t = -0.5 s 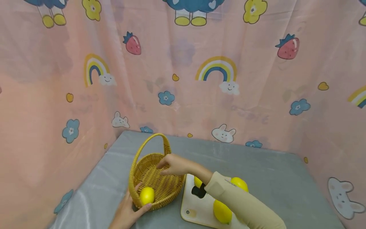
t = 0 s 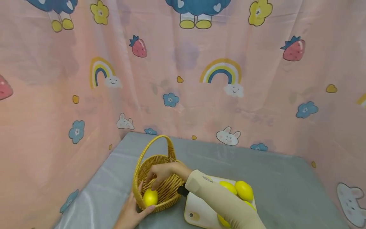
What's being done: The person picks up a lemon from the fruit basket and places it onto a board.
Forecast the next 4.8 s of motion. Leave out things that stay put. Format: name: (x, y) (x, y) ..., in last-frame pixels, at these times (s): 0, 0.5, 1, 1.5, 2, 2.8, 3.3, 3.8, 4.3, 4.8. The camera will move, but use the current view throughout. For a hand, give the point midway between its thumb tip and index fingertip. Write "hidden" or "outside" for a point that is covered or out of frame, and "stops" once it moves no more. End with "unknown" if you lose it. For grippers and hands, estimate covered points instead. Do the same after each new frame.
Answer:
yellow lemon: (150, 198) (150, 199) (154, 199) (156, 198) (163, 193) (187, 190) (196, 199) (200, 206) (201, 208) (203, 209)
right hand: (154, 185) (152, 196) (156, 197) (156, 198) (163, 191) (189, 187) (197, 196) (199, 201) (200, 204) (203, 204)

